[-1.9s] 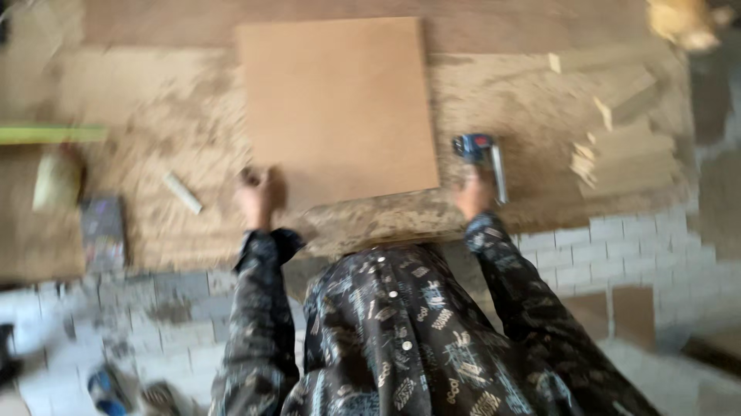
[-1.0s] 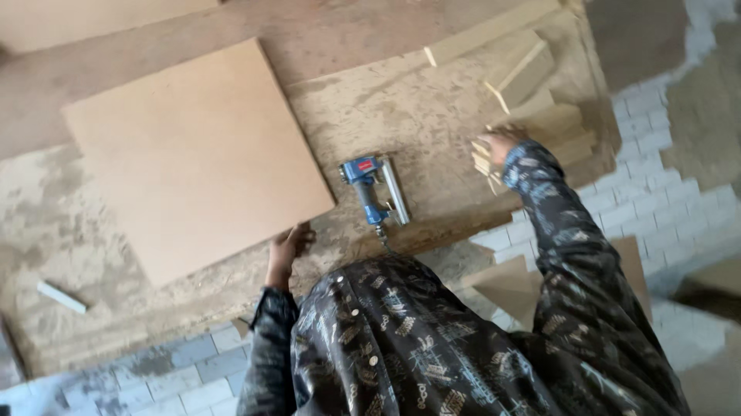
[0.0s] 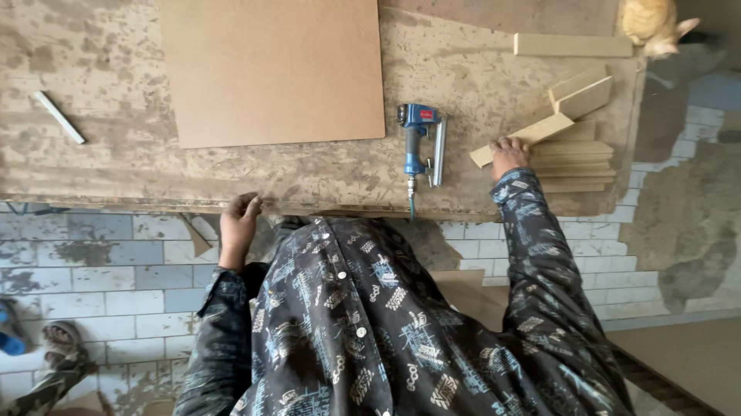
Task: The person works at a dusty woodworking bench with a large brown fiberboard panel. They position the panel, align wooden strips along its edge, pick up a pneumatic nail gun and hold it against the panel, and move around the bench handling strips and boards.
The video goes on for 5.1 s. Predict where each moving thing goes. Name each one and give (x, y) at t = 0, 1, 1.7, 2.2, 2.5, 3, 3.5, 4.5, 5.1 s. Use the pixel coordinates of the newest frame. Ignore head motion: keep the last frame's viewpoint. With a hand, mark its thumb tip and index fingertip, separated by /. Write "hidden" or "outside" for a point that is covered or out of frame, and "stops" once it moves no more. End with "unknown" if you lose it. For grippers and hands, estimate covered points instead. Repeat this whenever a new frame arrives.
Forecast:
brown fiberboard panel: (276, 64) (276, 64) (276, 64) (276, 64) (281, 49) (292, 74) stops
plain wooden strip: (523, 139) (326, 142) (289, 157) (302, 160) (299, 160) (299, 160) (297, 163) hidden hidden
left hand: (259, 197)/(258, 192) (274, 179)/(270, 171) (247, 184)/(227, 158) (245, 169)/(244, 151) (234, 161)/(209, 139) (206, 144)/(193, 121) (238, 169)/(202, 137) (244, 153)/(203, 136) (245, 154)/(194, 127)
right hand: (494, 165)/(489, 142) (389, 118)/(399, 108) (374, 151)/(387, 127) (367, 160)/(370, 143) (380, 130)/(390, 115) (376, 163)/(386, 136) (360, 172)/(381, 143) (368, 156)/(383, 136) (402, 150)/(430, 130)

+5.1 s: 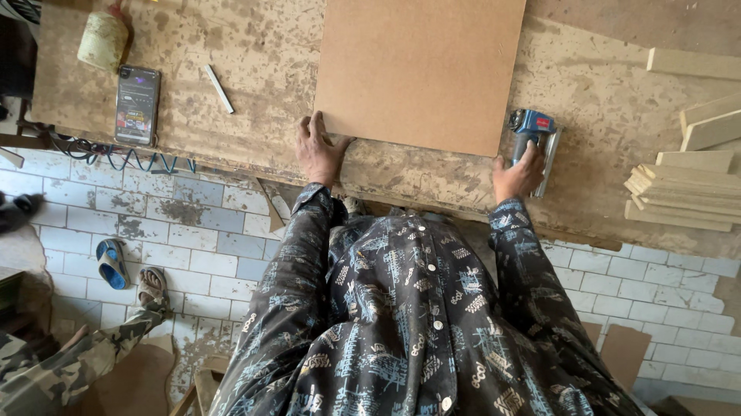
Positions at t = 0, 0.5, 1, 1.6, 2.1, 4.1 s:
brown fiberboard panel: (419, 67) (423, 55) (424, 53) (421, 46) (441, 56) (402, 26)
blue pneumatic nail gun: (531, 141) (501, 144) (431, 144) (501, 138) (549, 149) (549, 149)
left hand: (353, 139)/(316, 110) (354, 139)/(321, 113) (356, 135)/(325, 112) (347, 128)/(319, 110) (358, 118)/(356, 127) (417, 153)/(403, 132)
right hand: (499, 153)/(534, 135) (487, 150)/(493, 152) (424, 151)/(436, 151) (488, 151)/(507, 154) (460, 149)/(456, 154) (588, 61)/(595, 56)

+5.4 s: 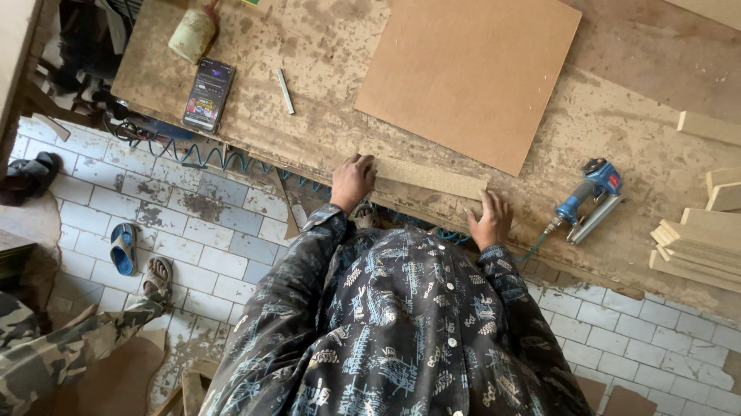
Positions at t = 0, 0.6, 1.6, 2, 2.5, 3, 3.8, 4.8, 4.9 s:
brown fiberboard panel: (469, 69) (469, 70) (469, 95) (464, 100) (472, 92) (474, 84) (469, 86) (477, 86) (482, 88)
blue pneumatic nail gun: (592, 196) (592, 196) (592, 196) (592, 196) (597, 190) (513, 187) (479, 179) (582, 186) (582, 186)
plain wooden strip: (426, 178) (432, 159) hidden hidden hidden hidden hidden hidden hidden
left hand: (374, 169)/(373, 158) (369, 112)/(360, 86) (385, 150)/(368, 133) (381, 149)/(367, 132) (382, 151)/(361, 123) (385, 151)/(364, 123) (388, 150)/(369, 121) (364, 115)/(363, 105) (363, 129)/(363, 120)
right hand: (467, 209)/(482, 190) (496, 179)/(520, 157) (485, 190)/(510, 179) (482, 189)/(511, 179) (564, 191)/(610, 187) (500, 195)/(506, 194) (473, 188)/(484, 190) (458, 191)/(452, 192) (454, 176)/(439, 178)

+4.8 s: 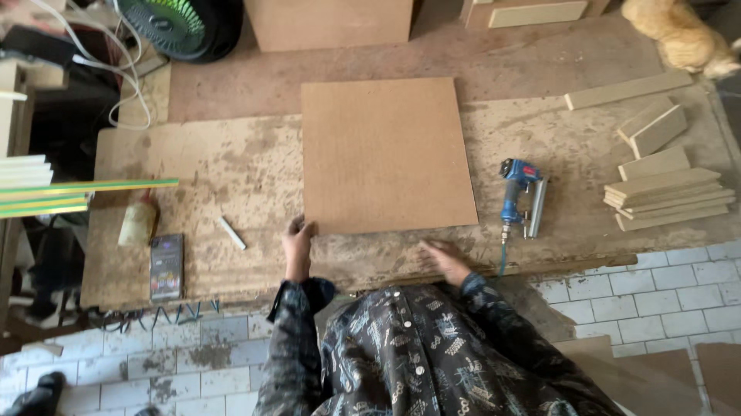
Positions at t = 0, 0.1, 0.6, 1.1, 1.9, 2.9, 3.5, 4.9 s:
brown fiberboard panel: (388, 156) (392, 157) (419, 131) (548, 96) hidden hidden hidden hidden
brown fiberboard panel: (330, 23) (330, 23) (330, 23) (330, 23) (330, 23) (330, 23) (330, 23) outside
plain wooden strip: hidden hidden hidden hidden hidden hidden (362, 183) (345, 198)
left hand: (312, 217)/(308, 209) (317, 228)/(314, 220) (346, 236)/(346, 222) (396, 239)/(393, 231) (392, 246)/(384, 240) (404, 240)/(387, 234) (326, 223)/(323, 220) (308, 205)/(302, 207)
right hand: (424, 241)/(420, 244) (413, 231)/(401, 238) (452, 170)/(450, 170) (559, 140)/(558, 139) (539, 46)/(531, 33) (488, 136)/(486, 114) (393, 132)/(391, 126) outside

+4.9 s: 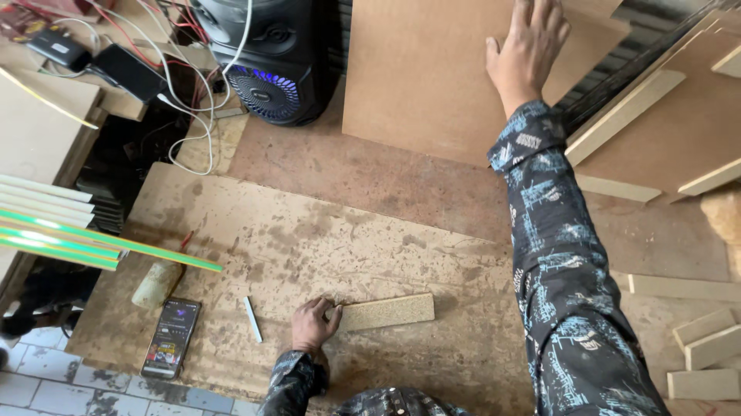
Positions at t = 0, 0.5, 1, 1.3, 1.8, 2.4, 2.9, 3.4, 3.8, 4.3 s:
brown fiberboard panel: (463, 75) (441, 117) (558, 252) (509, 275) (415, 283) (407, 282) (409, 285) (407, 288) (412, 283) (414, 278)
blue pneumatic nail gun: (566, 380) (566, 380) (566, 380) (566, 380) (566, 380) (566, 380) (566, 380) (566, 380) (571, 379) (519, 375)
plain wooden strip: (380, 312) (381, 307) (398, 337) (396, 332) (393, 346) (389, 361) (388, 367) hidden hidden hidden
left hand: (340, 307)/(332, 306) (347, 318)/(337, 299) (353, 351)/(357, 344) (355, 347)/(358, 336) (310, 340)/(307, 324) (329, 352)/(317, 326) (331, 357)/(315, 340) (328, 355)/(313, 340) (348, 364)/(335, 341) (373, 375)/(376, 356)
right hand: (494, 41)/(520, 7) (481, 114)/(503, 104) (679, 269)/(669, 251) (681, 331)/(676, 297) (502, 299)/(511, 292) (448, 385)/(470, 356) (453, 385)/(469, 363) (449, 385)/(468, 367) (529, 379)/(570, 377) (501, 373)/(517, 366)

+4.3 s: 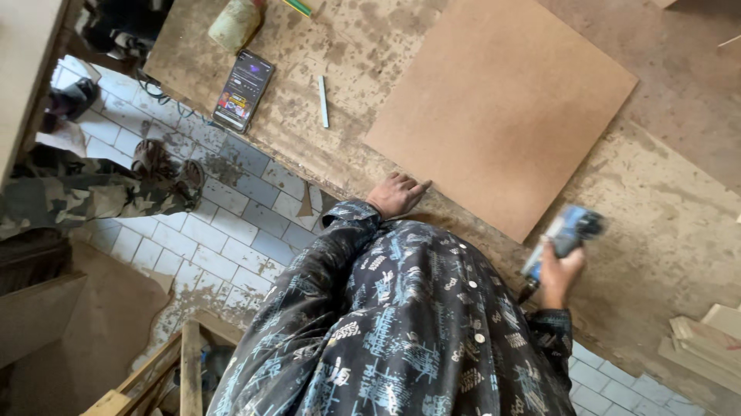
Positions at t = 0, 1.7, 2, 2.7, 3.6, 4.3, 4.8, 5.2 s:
brown fiberboard panel: (504, 110) (512, 110) (442, 86) (482, 119) stops
blue pneumatic nail gun: (565, 239) hidden (591, 260) stops
wooden strip with red markings: hidden hidden hidden outside (566, 263) (485, 237) (468, 222) (443, 223)
left hand: (420, 196)/(428, 180) (411, 109)/(398, 118) (371, 158)/(368, 180) (459, 203)/(453, 202) (449, 201)/(452, 196) (388, 190)/(390, 190) (379, 190)/(386, 184) (382, 186)/(383, 185)
right hand: (544, 235)/(561, 236) (497, 202)/(501, 204) (489, 197)/(519, 174) (645, 311)/(651, 287) (609, 238)/(615, 224) (521, 231)/(528, 234) (501, 240)/(502, 228) (485, 228)/(486, 221)

